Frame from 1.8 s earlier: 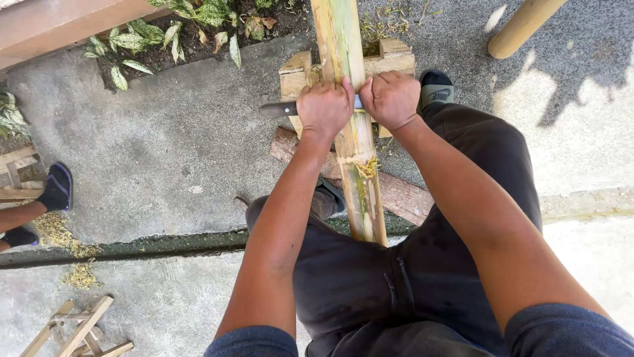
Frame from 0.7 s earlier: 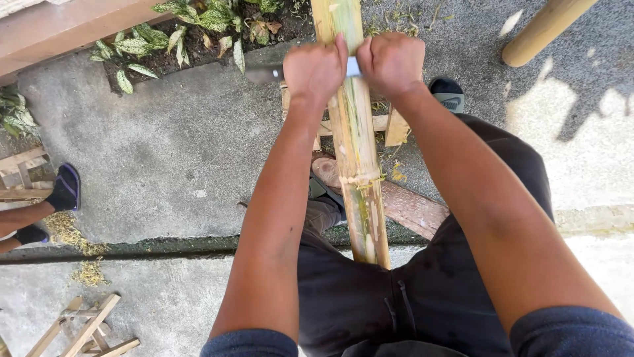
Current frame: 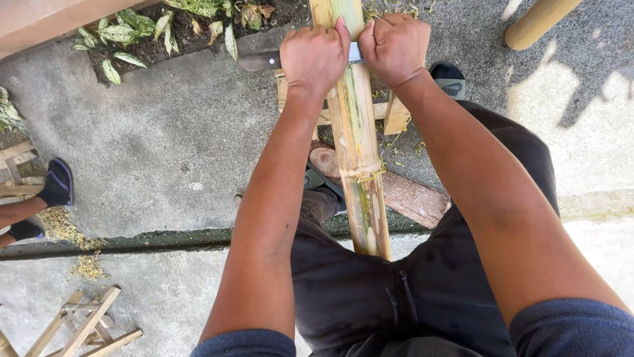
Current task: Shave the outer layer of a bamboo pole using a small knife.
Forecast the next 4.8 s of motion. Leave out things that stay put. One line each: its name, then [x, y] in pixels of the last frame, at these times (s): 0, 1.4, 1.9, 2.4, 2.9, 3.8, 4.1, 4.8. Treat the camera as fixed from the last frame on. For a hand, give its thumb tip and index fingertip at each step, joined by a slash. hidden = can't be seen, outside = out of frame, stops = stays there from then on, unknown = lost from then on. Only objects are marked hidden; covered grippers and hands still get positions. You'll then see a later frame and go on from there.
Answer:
small knife with dark handle: [327, 56] [334, 121] [320, 43] [338, 120] [332, 113] [329, 81] [339, 123] [335, 75]
left hand: [340, 21]/[327, 51] [343, 92]/[329, 121] [336, 5]/[322, 37] [354, 93]/[340, 113] [346, 83]/[331, 101] [351, 50]/[332, 76] [360, 93]/[342, 110] [360, 44]/[341, 66]
right hand: [371, 23]/[378, 41] [366, 91]/[379, 109] [365, 10]/[372, 29] [378, 92]/[387, 106] [370, 80]/[380, 99] [374, 52]/[383, 70] [381, 93]/[388, 107] [380, 47]/[390, 66]

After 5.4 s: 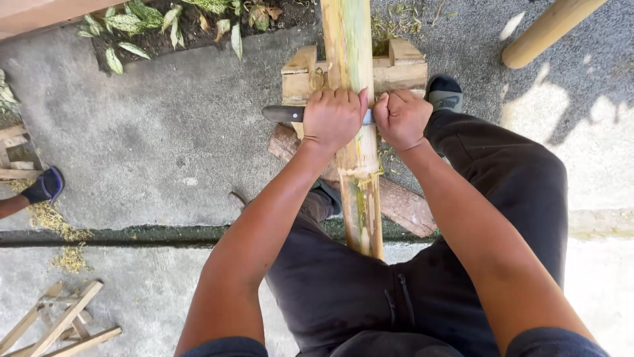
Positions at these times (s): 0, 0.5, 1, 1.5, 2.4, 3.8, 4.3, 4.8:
small knife with dark handle: [339, 115] [340, 132] [340, 121] [344, 182] [328, 169] [335, 155] [335, 149] [323, 3]
left hand: [365, 93]/[343, 110] [360, 109]/[346, 125] [354, 92]/[342, 107] [355, 160]/[346, 173] [339, 146]/[334, 161] [347, 137]/[334, 153] [348, 130]/[340, 148] outside
right hand: [380, 94]/[386, 109] [380, 107]/[389, 121] [374, 96]/[384, 111] [373, 163]/[387, 176] [350, 138]/[373, 153] [353, 132]/[378, 147] [353, 117]/[385, 138] outside

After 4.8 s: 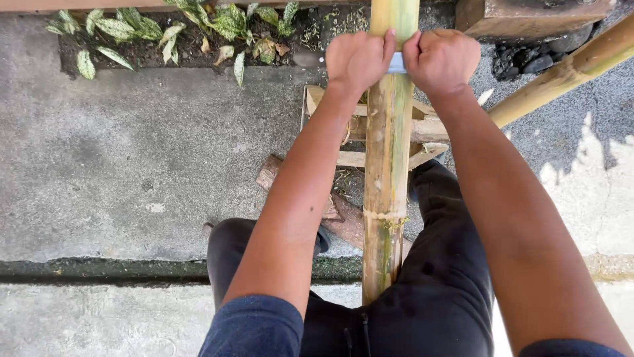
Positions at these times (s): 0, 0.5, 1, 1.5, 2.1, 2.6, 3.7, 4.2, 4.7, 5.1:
small knife with dark handle: [374, 62] [377, 94] [383, 123] [378, 159] [382, 181] [382, 209] [384, 61] [382, 86] [382, 105] [382, 116]
left hand: [395, 29]/[376, 59] [392, 67]/[373, 100] [399, 99]/[382, 127] [389, 136]/[376, 158] [392, 160]/[378, 179] [393, 188]/[379, 206] [397, 31]/[380, 54] [395, 60]/[375, 93] [395, 79]/[380, 106] [395, 91]/[377, 117]
right hand: [419, 33]/[424, 56] [420, 69]/[425, 88] [423, 103]/[429, 121] [416, 137]/[423, 154] [418, 163]/[424, 179] [418, 190]/[424, 206] [431, 34]/[434, 55] [429, 64]/[433, 83] [426, 83]/[432, 103] [427, 94]/[432, 114]

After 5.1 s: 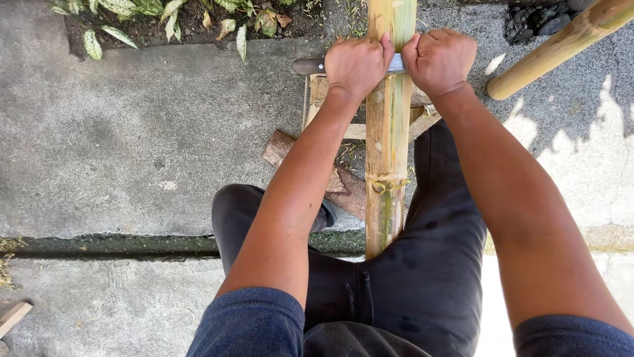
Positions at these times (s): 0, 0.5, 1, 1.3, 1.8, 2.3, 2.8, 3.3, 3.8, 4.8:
small knife with dark handle: [374, 63] [374, 122] [371, 155] [372, 67] [368, 42] [368, 99] [371, 164] [371, 67] [366, 58] [370, 151]
left hand: [386, 36]/[371, 66] [383, 98]/[369, 127] [381, 133]/[368, 154] [385, 38]/[364, 73] [380, 13]/[364, 42] [377, 76]/[362, 102] [379, 144]/[366, 160] [386, 39]/[362, 73] [377, 31]/[362, 59] [381, 129]/[367, 147]
right hand: [417, 35]/[423, 58] [408, 99]/[417, 117] [405, 133]/[411, 149] [408, 40]/[416, 62] [412, 15]/[416, 36] [403, 75]/[411, 92] [403, 147]/[410, 160] [410, 43]/[417, 64] [406, 31]/[412, 52] [409, 131]/[413, 146]

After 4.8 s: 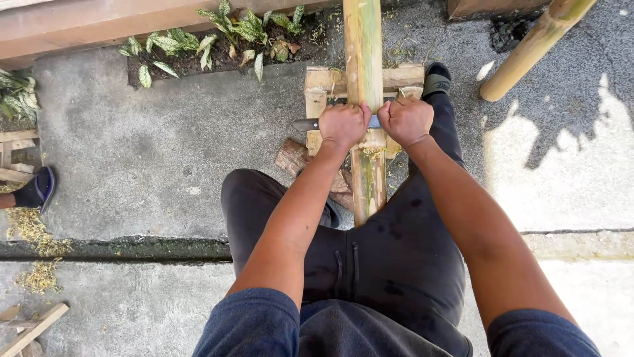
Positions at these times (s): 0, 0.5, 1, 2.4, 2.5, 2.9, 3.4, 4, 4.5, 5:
small knife with dark handle: [357, 122] [357, 137] [353, 105] [351, 96] [350, 98] [351, 106] [352, 131] [329, 159] [278, 129] [266, 107]
partly shaved bamboo pole: [367, 109] [367, 109] [367, 109] [367, 109] [367, 109] [367, 109] [367, 109] [367, 109] [357, 99] [350, 75]
left hand: [364, 102]/[355, 122] [365, 117]/[351, 141] [362, 88]/[347, 111] [360, 86]/[345, 108] [358, 78]/[348, 98] [359, 83]/[347, 106] [361, 112]/[350, 132] [322, 142]/[320, 167] [260, 130]/[285, 151] [256, 104]/[275, 124]
right hand: [385, 101]/[391, 114] [384, 117]/[393, 130] [381, 85]/[388, 98] [377, 81]/[384, 94] [377, 79]/[384, 92] [376, 86]/[383, 98] [379, 112]/[386, 123] [379, 155]/[384, 153] [339, 180]/[369, 173] [334, 164]/[358, 156]

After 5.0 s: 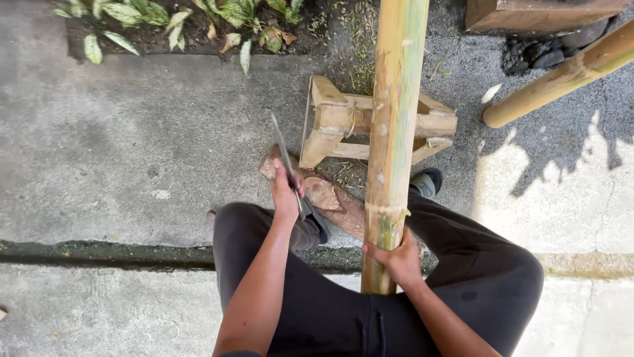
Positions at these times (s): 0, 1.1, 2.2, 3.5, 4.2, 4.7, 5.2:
small knife with dark handle: [288, 167] [316, 178] [332, 120] [394, 52] stops
partly shaved bamboo pole: [391, 144] [386, 151] [384, 143] [414, 122] stops
left hand: [277, 163]/[296, 185] [305, 173]/[320, 193] [312, 113]/[328, 144] [423, 33]/[392, 53] [417, 24]/[390, 49] [412, 23]/[387, 50] [412, 30]/[387, 57]
right hand: [367, 246]/[389, 229] [376, 250]/[376, 231] [366, 244]/[385, 232] [435, 24]/[429, 53] [436, 26]/[432, 47] [433, 25]/[429, 48] [436, 32]/[432, 53]

